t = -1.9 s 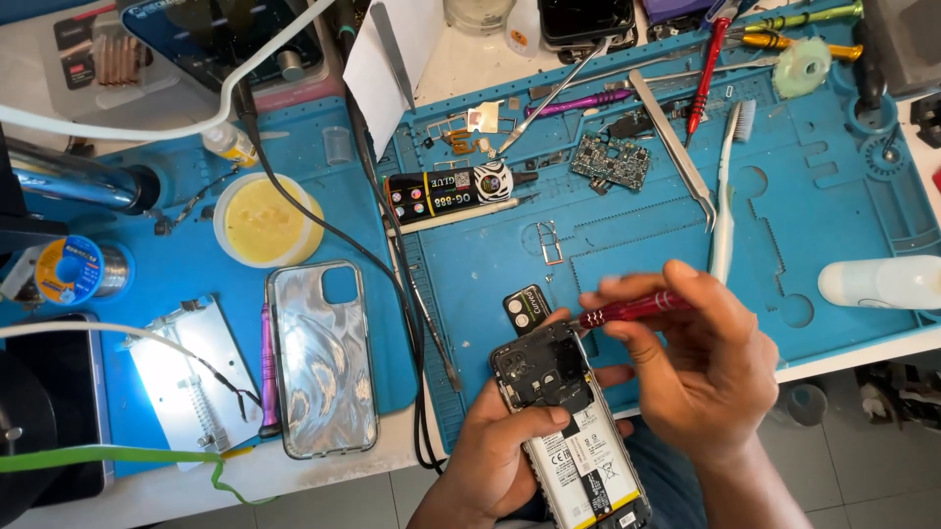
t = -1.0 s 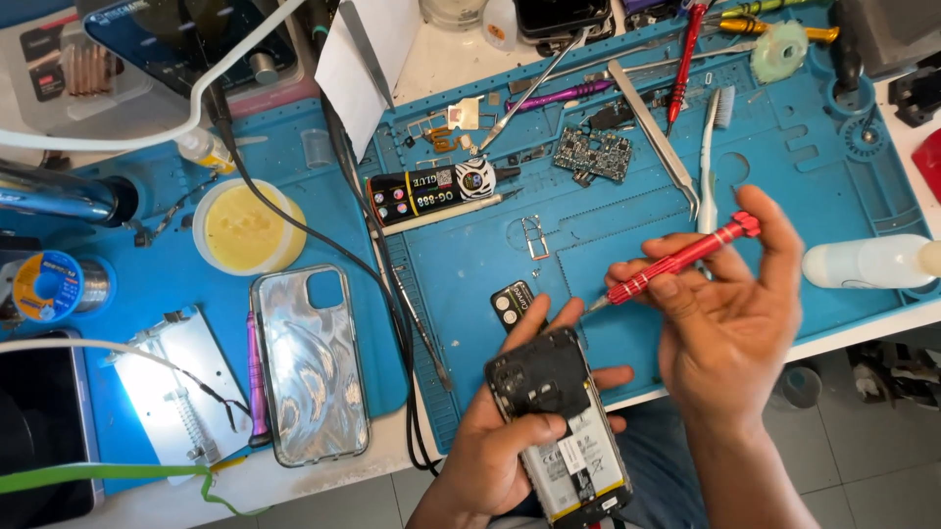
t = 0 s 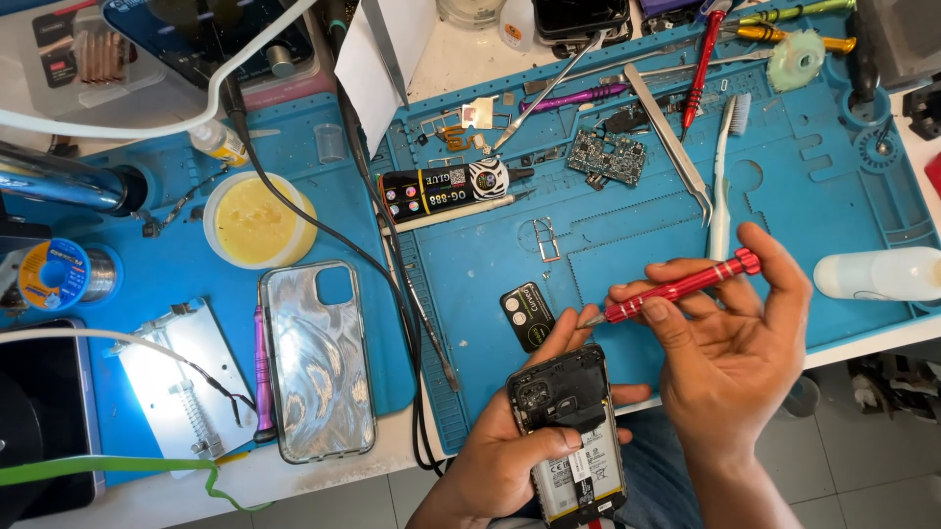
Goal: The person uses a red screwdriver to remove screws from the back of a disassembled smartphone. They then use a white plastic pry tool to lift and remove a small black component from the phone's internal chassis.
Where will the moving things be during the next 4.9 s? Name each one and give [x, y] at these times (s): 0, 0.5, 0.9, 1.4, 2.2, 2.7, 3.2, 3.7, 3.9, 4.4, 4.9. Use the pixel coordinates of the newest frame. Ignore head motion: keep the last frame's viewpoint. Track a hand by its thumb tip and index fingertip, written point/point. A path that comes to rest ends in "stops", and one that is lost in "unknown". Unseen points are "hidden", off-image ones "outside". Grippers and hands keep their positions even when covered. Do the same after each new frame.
red precision screwdriver: [679, 288] [680, 289] [682, 295] [678, 304] [597, 301] [600, 300] [607, 344] [558, 365] [569, 371] [597, 375] [628, 340]
disassembled smartphone: [569, 439] [567, 439] [569, 434] [569, 434] [568, 439] [568, 438] [562, 446] [561, 441] [567, 436] [588, 449] [610, 420]
left hand: [583, 428]/[573, 312] [582, 433]/[578, 316] [581, 429]/[575, 315] [578, 429]/[566, 314] [581, 422]/[577, 335] [579, 422]/[575, 322] [574, 423]/[570, 319] [572, 417]/[567, 346] [582, 426]/[578, 330] [596, 440]/[585, 348] [619, 413]/[611, 334]
right hand: [652, 299]/[745, 232] [654, 301]/[747, 233] [650, 306]/[751, 245] [649, 309]/[749, 266] [582, 316]/[636, 232] [585, 315]/[639, 234] [578, 349]/[669, 305] [524, 368]/[585, 324] [536, 356]/[609, 319] [556, 382]/[576, 327] [616, 345]/[612, 324]

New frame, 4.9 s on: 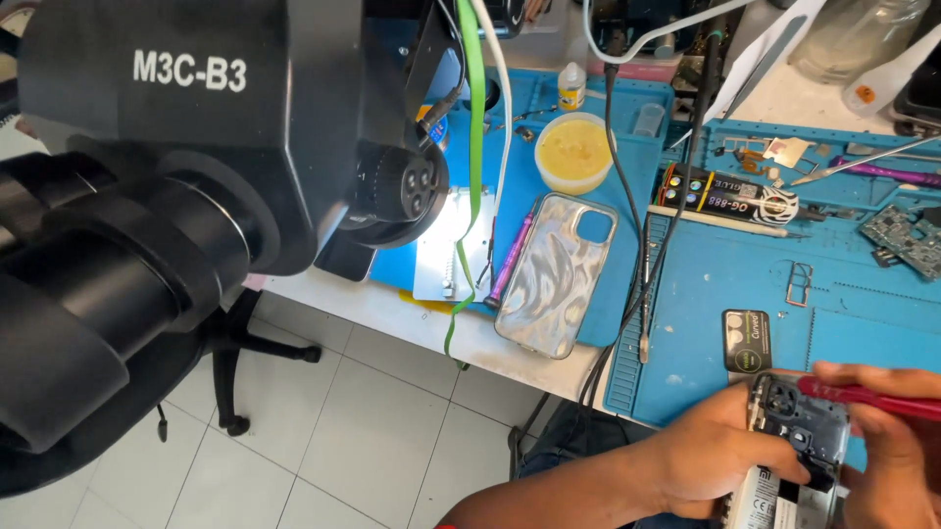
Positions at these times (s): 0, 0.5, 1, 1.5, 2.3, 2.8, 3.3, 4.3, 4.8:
red precision screwdriver: [879, 398] outside outside outside outside outside outside outside outside
disassembled smartphone: [785, 473] [815, 513] outside outside outside outside outside outside outside
small dark circuit board: [904, 240] [904, 240] [904, 240] [904, 240] [904, 240] [904, 240] [934, 231] outside [913, 275]
left hand: [805, 469]/[826, 400] [840, 509]/[880, 417] outside outside outside/[939, 488] outside/[925, 487] outside/[931, 493] outside/[938, 497] outside/[940, 498]
right hand: [862, 396]/[865, 378] [911, 410]/outside outside outside outside [927, 286]/outside outside outside outside

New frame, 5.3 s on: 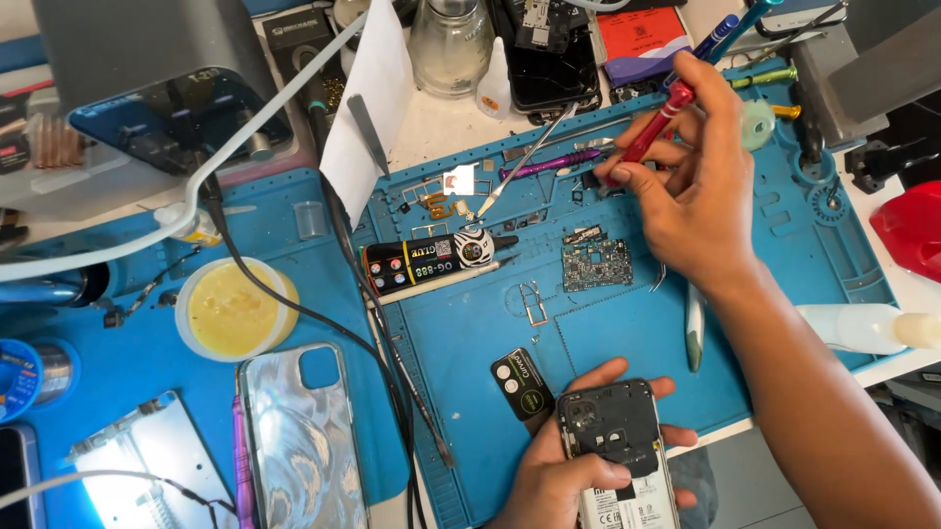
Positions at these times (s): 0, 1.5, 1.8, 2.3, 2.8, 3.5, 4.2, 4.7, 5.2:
red precision screwdriver: [647, 135] [676, 251] [682, 253] [684, 258] [708, 299] [717, 333] [616, 370] [619, 356] [611, 366]
disassembled smartphone: [619, 473] [597, 459] [599, 453] [599, 458] [599, 456] [595, 447] stops
left hand: [625, 471]/[629, 363] [610, 455]/[597, 319] [608, 448]/[602, 323] [601, 451]/[594, 325] [597, 450]/[584, 324] [599, 431]/[583, 316] [590, 424]/[576, 317] [585, 424]/[567, 319] [588, 427]/[568, 324]
right hand: [622, 161]/[680, 63] [656, 285]/[717, 169] [662, 282]/[729, 170] [660, 284]/[735, 186] [665, 315]/[787, 260] [670, 361]/[807, 279] [591, 390]/[658, 346] [578, 391]/[685, 324] [578, 394]/[644, 331]

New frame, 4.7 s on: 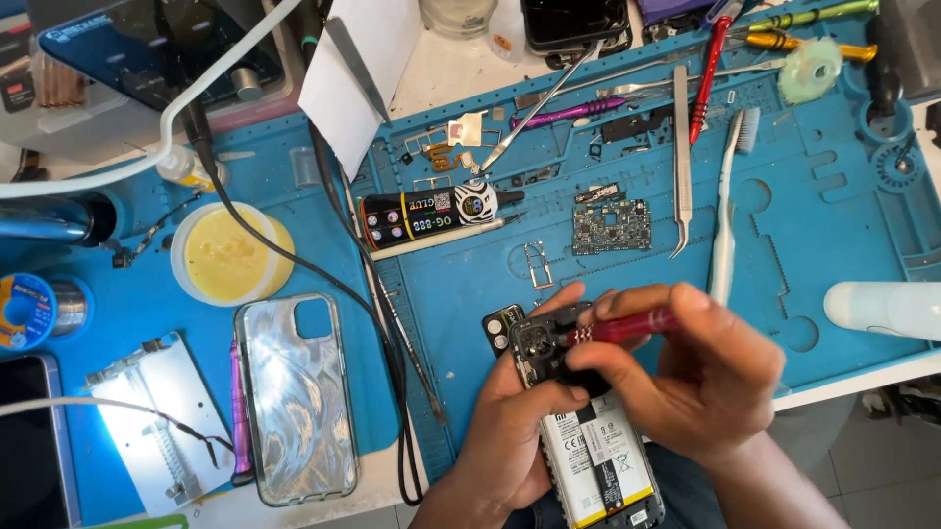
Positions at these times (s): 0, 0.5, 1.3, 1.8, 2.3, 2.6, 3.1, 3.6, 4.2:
red precision screwdriver: [623, 328] [610, 338] [605, 344] [632, 334] [650, 94] [683, 92] [715, 175] [715, 223] [626, 312]
left hand: [586, 398]/[578, 287] [588, 401]/[578, 293] [589, 404]/[582, 293] [593, 403]/[578, 294] [590, 404]/[591, 303] [591, 408]/[591, 305] [594, 408]/[593, 303] [596, 413]/[598, 304] [553, 412]/[571, 361]
right hand: [579, 363]/[699, 295] [574, 366]/[647, 300] [586, 351]/[649, 324] [613, 358]/[701, 300] [619, 120]/[680, 16] [647, 119]/outside [711, 184]/[753, 100] [710, 225]/[754, 157] [606, 330]/[658, 238]

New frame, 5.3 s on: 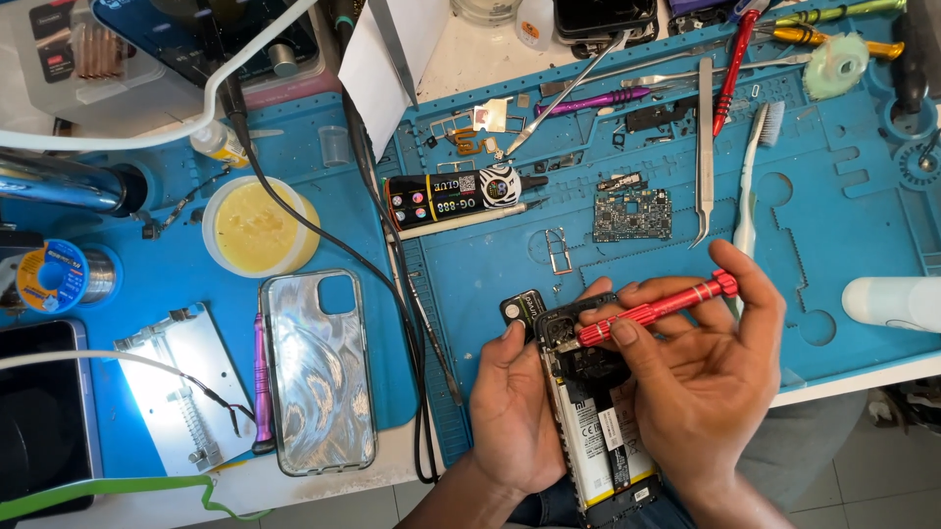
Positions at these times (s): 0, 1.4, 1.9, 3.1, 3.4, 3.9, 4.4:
red precision screwdriver: [654, 310] [677, 359] [678, 359] [680, 372] [692, 370] [696, 357] [801, 310]
disassembled smartphone: [597, 408] [597, 412] [596, 412] [596, 414] [598, 415] [598, 413] [609, 442]
left hand: [516, 321]/[607, 289] [543, 322]/[607, 278] [542, 322]/[608, 278] [559, 347]/[608, 284] [559, 344]/[600, 291] [545, 349]/[599, 281] [552, 398]/[637, 297]
right hand: [621, 322]/[714, 247] [639, 343]/[776, 319] [637, 341]/[784, 322] [643, 352]/[788, 348] [652, 353]/[808, 347] [657, 343]/[804, 320] [772, 316]/[918, 270]

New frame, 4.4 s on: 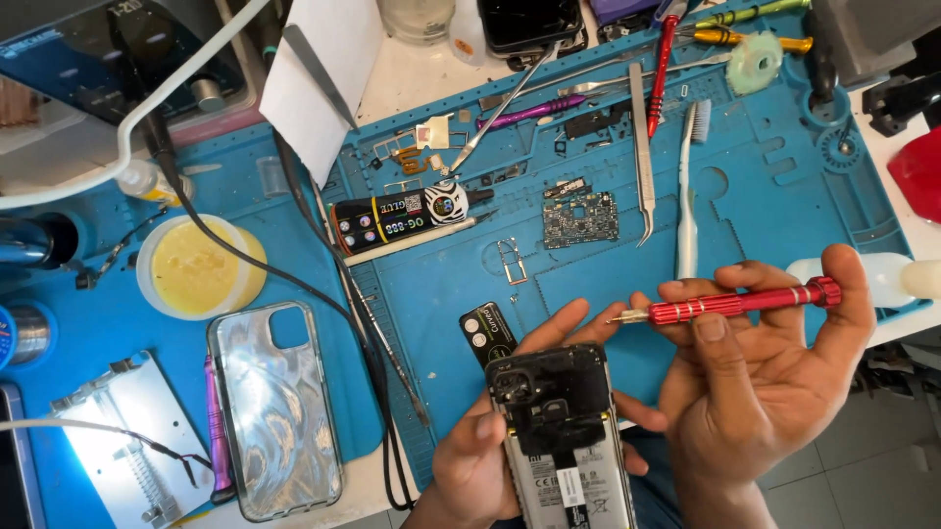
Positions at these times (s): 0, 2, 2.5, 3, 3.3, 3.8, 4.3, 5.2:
red precision screwdriver: [735, 303] outside outside outside outside outside outside [928, 465]
disassembled smartphone: [563, 453] hidden hidden outside [701, 515] [668, 504] [670, 498] [658, 490]
right hand: [709, 311]/[834, 257] outside outside outside [930, 486]/outside [862, 450]/outside [827, 444]/outside [811, 417]/outside

